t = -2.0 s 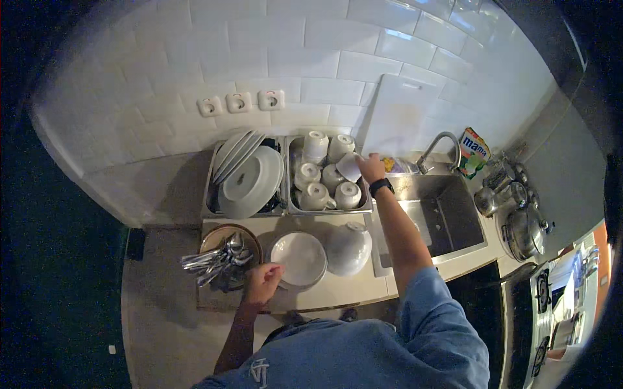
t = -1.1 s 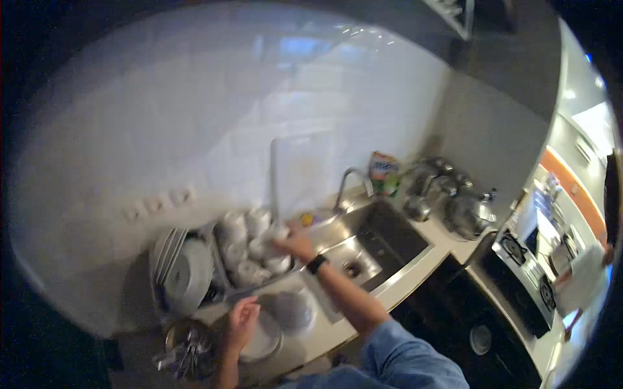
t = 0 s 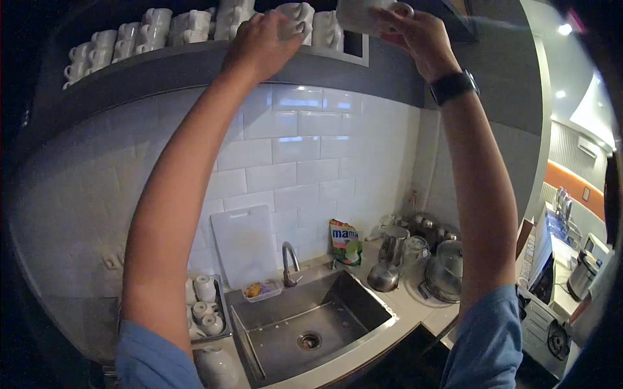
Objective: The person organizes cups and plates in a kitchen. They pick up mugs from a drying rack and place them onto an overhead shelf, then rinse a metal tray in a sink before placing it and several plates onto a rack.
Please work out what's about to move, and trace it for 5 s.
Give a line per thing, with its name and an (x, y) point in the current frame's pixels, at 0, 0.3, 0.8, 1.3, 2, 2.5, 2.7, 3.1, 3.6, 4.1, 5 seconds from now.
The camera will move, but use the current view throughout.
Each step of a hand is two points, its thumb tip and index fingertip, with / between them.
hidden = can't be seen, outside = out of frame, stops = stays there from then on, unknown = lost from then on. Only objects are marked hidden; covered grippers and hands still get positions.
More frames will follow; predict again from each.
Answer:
white ceramic cup: (362, 14) outside outside outside (320, 10) (331, 5) stops
left hand: (305, 33)/(284, 18) (300, 33)/(284, 14) (293, 34)/(280, 13) (300, 37)/(284, 17) (295, 36)/(276, 27) (305, 34)/(288, 20) (297, 33)/(279, 18) (261, 79)/(261, 61) (170, 333)/(166, 322) (153, 387)/(154, 383) (153, 381)/(155, 377)
right hand: (381, 9)/(381, 14) outside outside outside outside outside outside (361, 27)/(360, 30) (241, 250)/(239, 252) (189, 317)/(192, 315) (190, 333)/(197, 313)

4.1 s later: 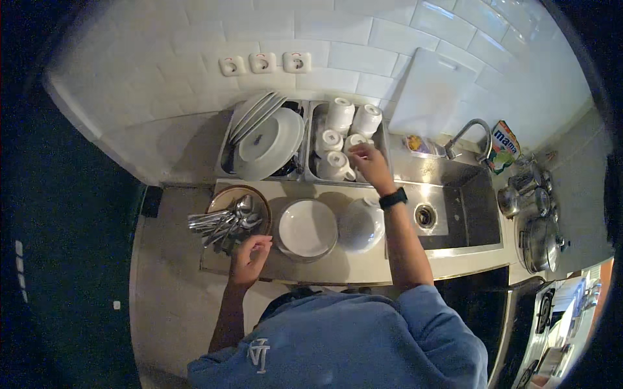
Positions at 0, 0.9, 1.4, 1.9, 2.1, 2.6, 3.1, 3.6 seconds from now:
white ceramic cup: (334, 165) (333, 161) (365, 144) (329, 200) (322, 187) (340, 183) (446, 159) (593, 112)
left hand: (269, 244)/(269, 237) (271, 234)/(274, 227) (299, 223)/(300, 209) (329, 226)/(330, 180) (332, 211)/(325, 172) (347, 196)/(331, 165) (453, 170)/(434, 128) (603, 145)/(566, 58)
right hand: (350, 152)/(352, 150) (328, 168)/(345, 145) (382, 134)/(351, 144) (338, 170)/(323, 173) (353, 166)/(347, 165) (355, 199)/(356, 187) (456, 188)/(462, 166) unknown

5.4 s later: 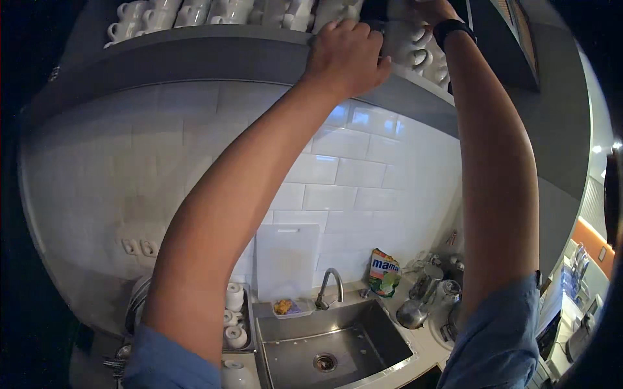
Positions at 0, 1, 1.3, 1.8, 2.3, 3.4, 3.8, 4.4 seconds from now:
white ceramic cup: (406, 9) (407, 19) (409, 17) (413, 23) hidden hidden hidden hidden
white ceramic mug: (235, 295) (235, 295) (235, 295) (235, 295) (235, 295) (235, 295) (222, 291) (218, 281)
left hand: (386, 56)/(370, 42) (391, 56)/(374, 42) (390, 56)/(374, 43) (367, 80)/(366, 59) (168, 339)/(164, 334) (148, 373)/(149, 372) (155, 379)/(155, 378) (153, 375)/(154, 374)
right hand: (414, 12)/(416, 9) (416, 19)/(427, 18) (418, 17)/(426, 10) (438, 3)/(451, 3) (299, 295)/(302, 294) (218, 326)/(225, 321) (208, 283)/(221, 272) (204, 284)/(225, 270)

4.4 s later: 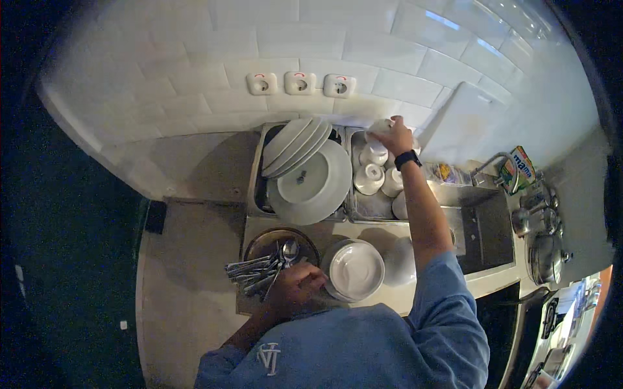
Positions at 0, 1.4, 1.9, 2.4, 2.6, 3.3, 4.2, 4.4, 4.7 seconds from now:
white ceramic mug: (381, 131) (357, 264) (337, 241) (342, 245) (356, 244) (385, 266) (395, 274) (399, 275) (405, 283)
white ceramic mug: (408, 149) (408, 149) (404, 153) (409, 144) (412, 156) (386, 221) (377, 224) (372, 219) (371, 215)
left hand: (322, 278)/(321, 275) (345, 285)/(340, 229) (348, 268)/(333, 226) (348, 272)/(328, 229) (350, 268)/(335, 225) (374, 262)/(364, 208) (364, 256)/(354, 197) (368, 250)/(352, 193) (370, 250)/(352, 199)
right hand: (371, 133)/(396, 120) (360, 225)/(348, 227) (393, 140)/(408, 134) (401, 134)/(412, 128) (422, 150)/(411, 137) (378, 236)/(402, 200) (423, 230)/(410, 226) (414, 234)/(400, 226) (408, 241)/(395, 227)

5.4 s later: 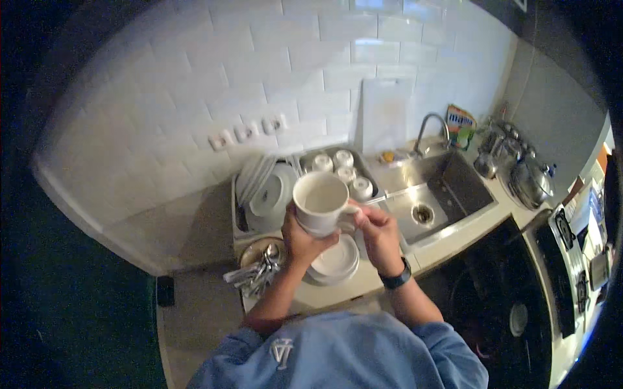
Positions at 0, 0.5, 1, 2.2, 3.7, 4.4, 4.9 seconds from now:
white ceramic mug: (319, 225) (342, 232) (370, 110) hidden hidden hidden hidden
white ceramic mug: (320, 199) (360, 222) outside hidden hidden hidden hidden
left hand: (337, 230)/(305, 196) (364, 239)/(323, 203) (406, 79)/(306, 31) unknown
right hand: (355, 212)/(348, 206) (389, 231)/(373, 217) (461, 28)/(422, 18) unknown

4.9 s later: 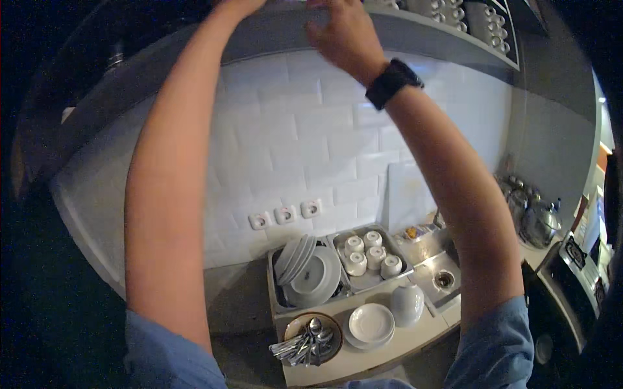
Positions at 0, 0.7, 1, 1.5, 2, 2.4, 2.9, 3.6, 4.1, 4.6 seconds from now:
white ceramic cup: (391, 266) (391, 266) (391, 266) (391, 266) (389, 270) (391, 268) (397, 263) (342, 249) (390, 17) outside
left hand: outside (311, 324)/(310, 323) (322, 335)/(321, 335) (348, 333)/(346, 333) (348, 339)/(346, 340) (354, 334)/(351, 336) (378, 317)/(370, 308) (359, 263)/(330, 232) (359, 51)/(324, 9) outside
right hand: (308, 21)/outside (414, 317)/(413, 312) (410, 311)/(408, 309) (405, 276)/(407, 265) (380, 272)/(391, 259) (387, 274)/(392, 255) (396, 278)/(400, 244) (367, 262)/(363, 248) (421, 27)/(408, 20) outside

